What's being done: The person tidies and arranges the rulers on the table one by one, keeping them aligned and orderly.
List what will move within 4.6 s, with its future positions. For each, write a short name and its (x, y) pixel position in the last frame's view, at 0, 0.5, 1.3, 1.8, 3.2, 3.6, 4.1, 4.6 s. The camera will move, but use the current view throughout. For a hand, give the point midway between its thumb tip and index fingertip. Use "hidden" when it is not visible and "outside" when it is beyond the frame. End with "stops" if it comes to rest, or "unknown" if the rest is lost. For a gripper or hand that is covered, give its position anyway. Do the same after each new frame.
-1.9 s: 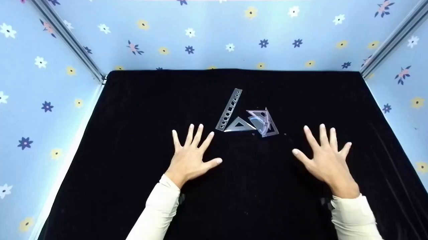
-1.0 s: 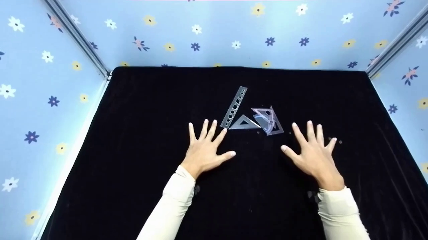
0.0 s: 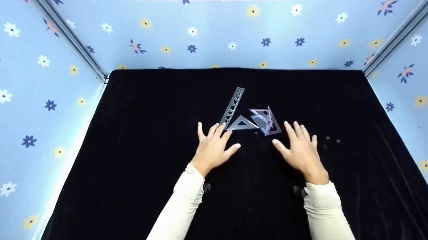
left hand: (230, 135) (230, 134) (239, 129) (250, 131) (257, 138) stops
right hand: (275, 128) (271, 127) (275, 124) (275, 124) (272, 126) (271, 127) (272, 126) (274, 119)

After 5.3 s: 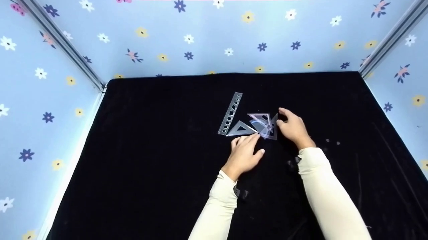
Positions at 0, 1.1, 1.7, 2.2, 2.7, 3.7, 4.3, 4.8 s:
narrow purple set square: (272, 130) (270, 130) (270, 130) (270, 130) (267, 127) (262, 125) (261, 127) (262, 130)
left hand: (256, 139) (258, 141) (258, 142) (256, 139) (252, 135) (248, 129) stops
right hand: (274, 111) (268, 113) (268, 111) (271, 111) (274, 112) (280, 113) (284, 123) (285, 130)

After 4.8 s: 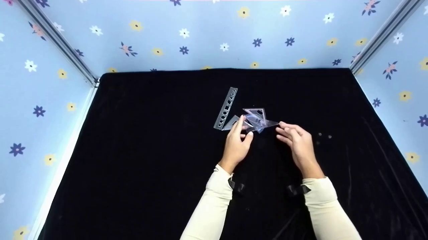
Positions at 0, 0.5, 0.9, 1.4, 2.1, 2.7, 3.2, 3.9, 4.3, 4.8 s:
narrow purple set square: (257, 124) (255, 126) (253, 127) (243, 132) (226, 136) (213, 139) (208, 139) (200, 140) (194, 139) (191, 140)
left hand: (242, 120) (240, 122) (237, 122) (224, 130) (206, 135) (193, 137) (188, 136) (180, 137) (172, 136) (170, 137)
right hand: (279, 124) (278, 128) (276, 130) (266, 134) (247, 144) (235, 149) (230, 148) (221, 151) (212, 148) (210, 152)

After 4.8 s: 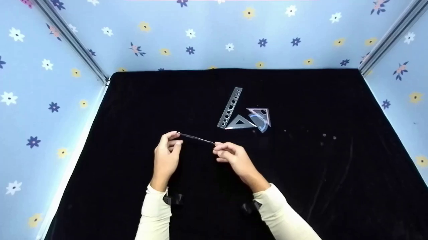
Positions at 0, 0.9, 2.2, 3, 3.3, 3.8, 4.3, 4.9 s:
narrow purple set square: (194, 137) (189, 140) (186, 144) (185, 147) stops
left hand: (174, 134) (170, 135) (171, 142) (170, 146) stops
right hand: (212, 149) (211, 155) (208, 157) (204, 156) (203, 153) (204, 156) (204, 157) unknown

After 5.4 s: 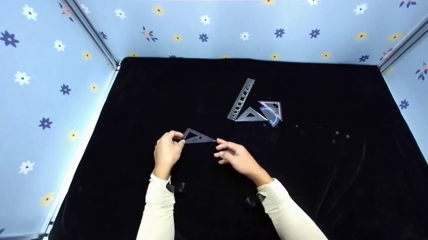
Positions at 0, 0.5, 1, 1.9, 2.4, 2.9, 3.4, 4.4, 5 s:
left hand: (179, 135) (178, 133) (177, 133) (178, 132) (183, 131) (194, 132) (211, 129) (229, 123) (233, 122)
right hand: (213, 148) (213, 149) (214, 148) (234, 134) (255, 124) (262, 122) stops

